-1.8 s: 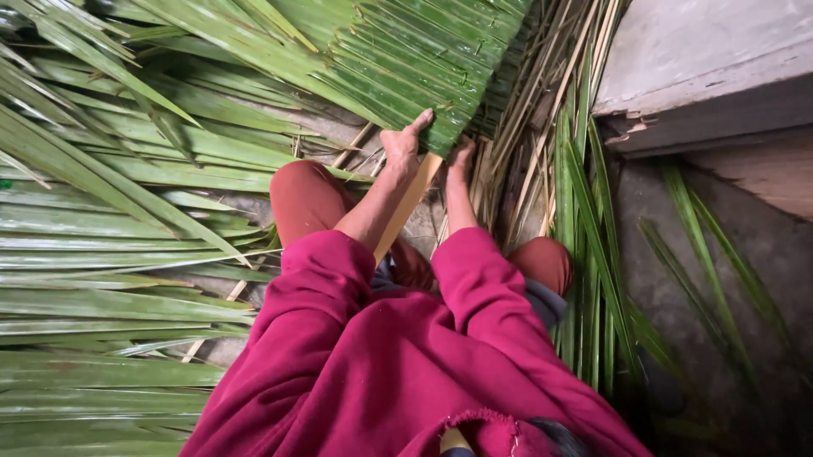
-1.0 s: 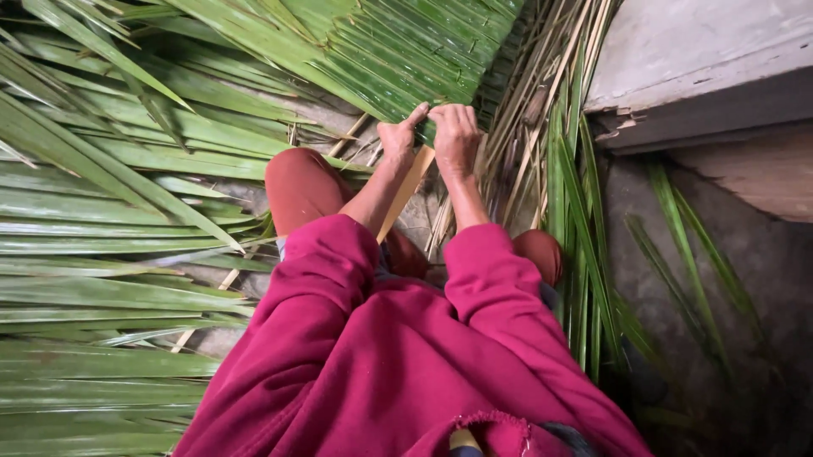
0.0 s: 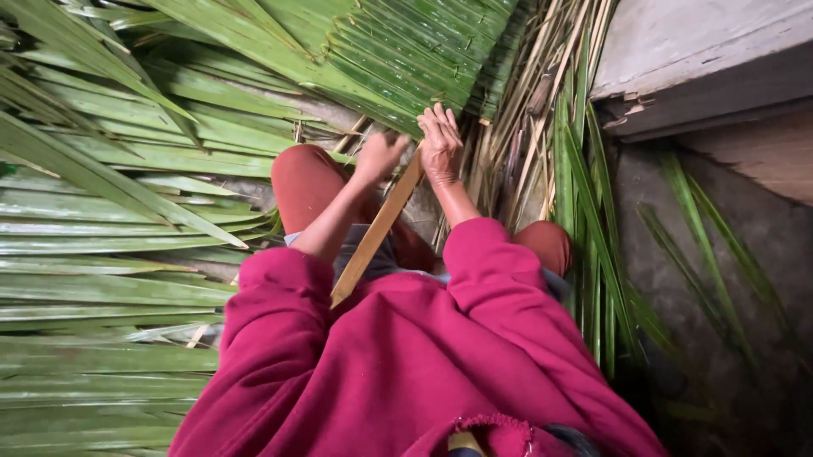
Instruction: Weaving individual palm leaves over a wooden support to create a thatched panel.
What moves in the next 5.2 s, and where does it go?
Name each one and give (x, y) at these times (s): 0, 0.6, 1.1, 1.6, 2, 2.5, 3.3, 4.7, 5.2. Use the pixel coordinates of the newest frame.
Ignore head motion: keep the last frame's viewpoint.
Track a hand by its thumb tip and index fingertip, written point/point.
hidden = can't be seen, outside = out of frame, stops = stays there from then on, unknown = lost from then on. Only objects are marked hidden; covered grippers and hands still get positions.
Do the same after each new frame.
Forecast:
thin stitching strip: (429, 108) (432, 109) (429, 122) (425, 132) (421, 138) (413, 145) (399, 162) (448, 96) (452, 74)
left hand: (410, 139)/(401, 145) (412, 115)/(434, 76) (420, 116)/(435, 81) (413, 121)/(447, 87) (413, 124)/(447, 87) (408, 121)/(446, 89) (416, 117)/(443, 89) (419, 114)/(430, 79) (417, 107)/(428, 72)
right hand: (417, 122)/(418, 118) (430, 122)/(425, 114) (427, 130)/(422, 127) (421, 142)/(419, 134) (418, 149)/(414, 144) (406, 156)/(405, 151) (392, 180)/(389, 173) (460, 76)/(459, 71) (460, 72)/(455, 65)

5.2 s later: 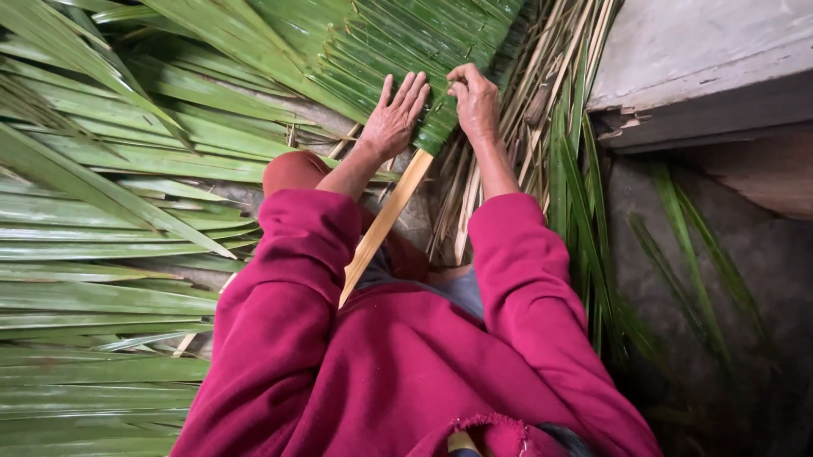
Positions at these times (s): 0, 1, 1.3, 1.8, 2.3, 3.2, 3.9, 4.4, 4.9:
thatched palm panel on wooden slat: (417, 53) (441, 49) (434, 69) (436, 70) (433, 69) (434, 84) stops
bunch of green palm leaves: hidden hidden (580, 222) (567, 199) (570, 198) (570, 200) (555, 193) (477, 182) (458, 171)
thin stitching strip: (448, 86) (450, 93) (435, 106) stops
left hand: (413, 118)/(425, 84) (412, 116)/(427, 85) (405, 118)/(432, 86) (411, 115)/(431, 83) (399, 119)/(432, 85) (405, 152)/(428, 95) (423, 134)/(425, 92) (412, 115)/(410, 94) (406, 114)/(407, 106)
right hand: (457, 85)/(452, 79) (453, 91)/(448, 87) (564, 147)/(575, 132) (558, 215)/(577, 209) (570, 218)/(588, 209) (569, 218)/(580, 206) (552, 200)/(548, 171) (463, 170)/(458, 140) (434, 118)/(438, 89)

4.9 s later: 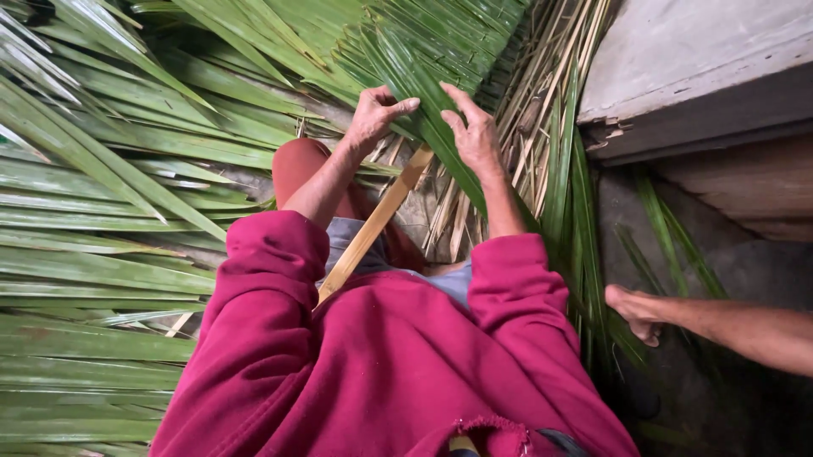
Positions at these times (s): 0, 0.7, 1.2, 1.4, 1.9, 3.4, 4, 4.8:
bunch of green palm leaves: (464, 159) (464, 162) (468, 206) (465, 226) (473, 235) (415, 164) (418, 172) (417, 173)
single green palm leaf: hidden hidden (335, 109) (489, 173) stops
left hand: (414, 106)/(416, 99) (429, 107)/(428, 112) (423, 162)/(419, 163) (419, 190)/(416, 189) (425, 215)/(420, 212) (365, 130)/(361, 137) (404, 160)/(398, 163) (412, 154)/(405, 174)
right hand: (441, 111)/(446, 83) (450, 118)/(447, 86) (449, 175)/(445, 152) (455, 208)/(448, 188) (481, 244)/(481, 211) (418, 158)/(441, 187) (419, 163)/(442, 174) (423, 158)/(423, 158)

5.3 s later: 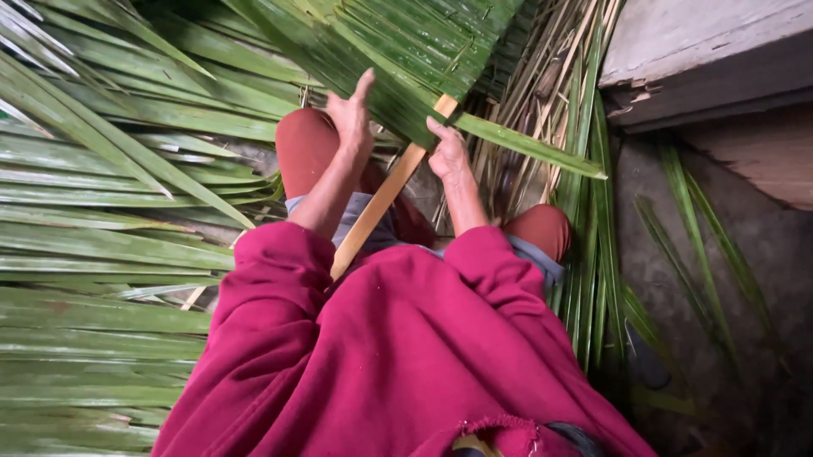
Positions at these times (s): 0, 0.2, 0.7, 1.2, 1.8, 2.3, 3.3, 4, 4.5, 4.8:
thatched palm panel on wooden slat: (432, 38) (432, 38) (432, 38) (421, 35) (415, 46) (407, 53) (411, 52) (414, 48) stops
bunch of green palm leaves: (387, 104) (378, 101) (371, 105) (366, 106) (368, 93) (372, 87) (376, 80) stops
single green palm leaf: (502, 136) (502, 136) (491, 132) (385, 88) (385, 67) (382, 67) hidden hidden hidden hidden
left hand: (371, 76)/(334, 86) (397, 93)/(380, 100) (387, 96)/(378, 106) (382, 94)/(377, 107) (382, 86)/(386, 104) (391, 83)/(387, 95) (397, 79)/(392, 97) (411, 83)/(409, 95) stops
right hand: (432, 122)/(426, 120) (425, 119)/(433, 119) (479, 125)/(471, 113) (449, 96)/(466, 101) (443, 89)/(444, 108) (441, 93)/(442, 99) (444, 96)/(453, 112) (431, 145)/(459, 108) (441, 140)/(456, 106) (441, 140)/(456, 106)

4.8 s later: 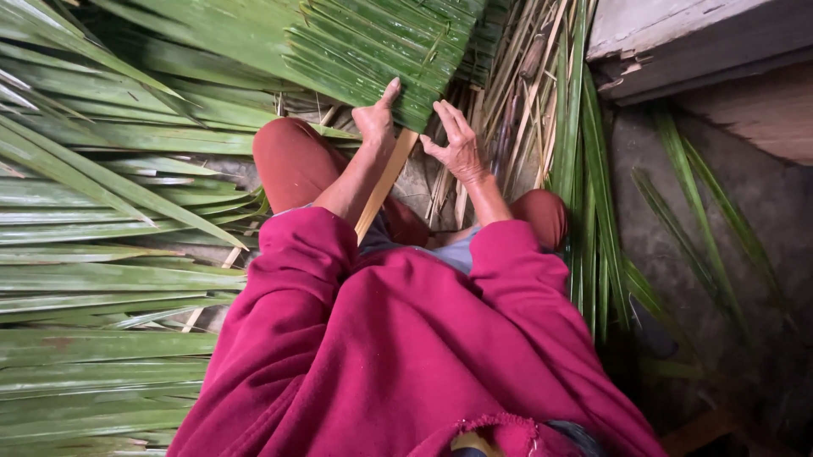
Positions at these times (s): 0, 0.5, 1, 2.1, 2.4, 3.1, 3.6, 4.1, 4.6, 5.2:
right hand: (425, 138)/(437, 102) (436, 101)/(432, 119) (434, 97)/(433, 94) (431, 90)/(438, 97) (430, 93)/(435, 102) (418, 94)/(432, 104) (402, 78)/(416, 99) (394, 87)/(416, 101) (395, 89)/(414, 102) (415, 96)/(435, 115)

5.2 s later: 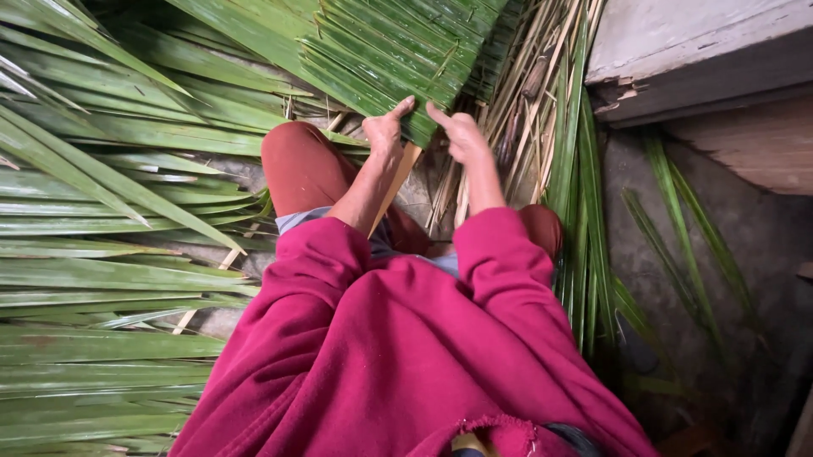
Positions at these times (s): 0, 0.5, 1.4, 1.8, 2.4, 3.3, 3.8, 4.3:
thatched palm panel on wooden slat: (404, 53) (405, 40) (404, 45) (400, 43) (399, 45) (404, 51) (410, 48) outside
bunch of green palm leaves: (363, 91) (363, 88) (361, 85) (359, 84) (358, 85) (364, 86) (368, 86) outside
thin stitching strip: (443, 63) (444, 60) (439, 86) (434, 75) (428, 82) (434, 79) hidden hidden
left hand: (418, 100)/(400, 108) (408, 96)/(406, 112) (407, 92)/(405, 109) (403, 93)/(403, 104) (403, 93)/(402, 105) (407, 97)/(405, 109) (413, 99)/(401, 106) (456, 11)/(441, 22)
right hand: (427, 106)/(444, 125) (453, 53)/(449, 41) (446, 84)/(446, 88) (436, 80)/(439, 77) (429, 87)/(432, 81) (432, 103)/(446, 88) (416, 109)/(426, 117) (459, 27)/(468, 36)

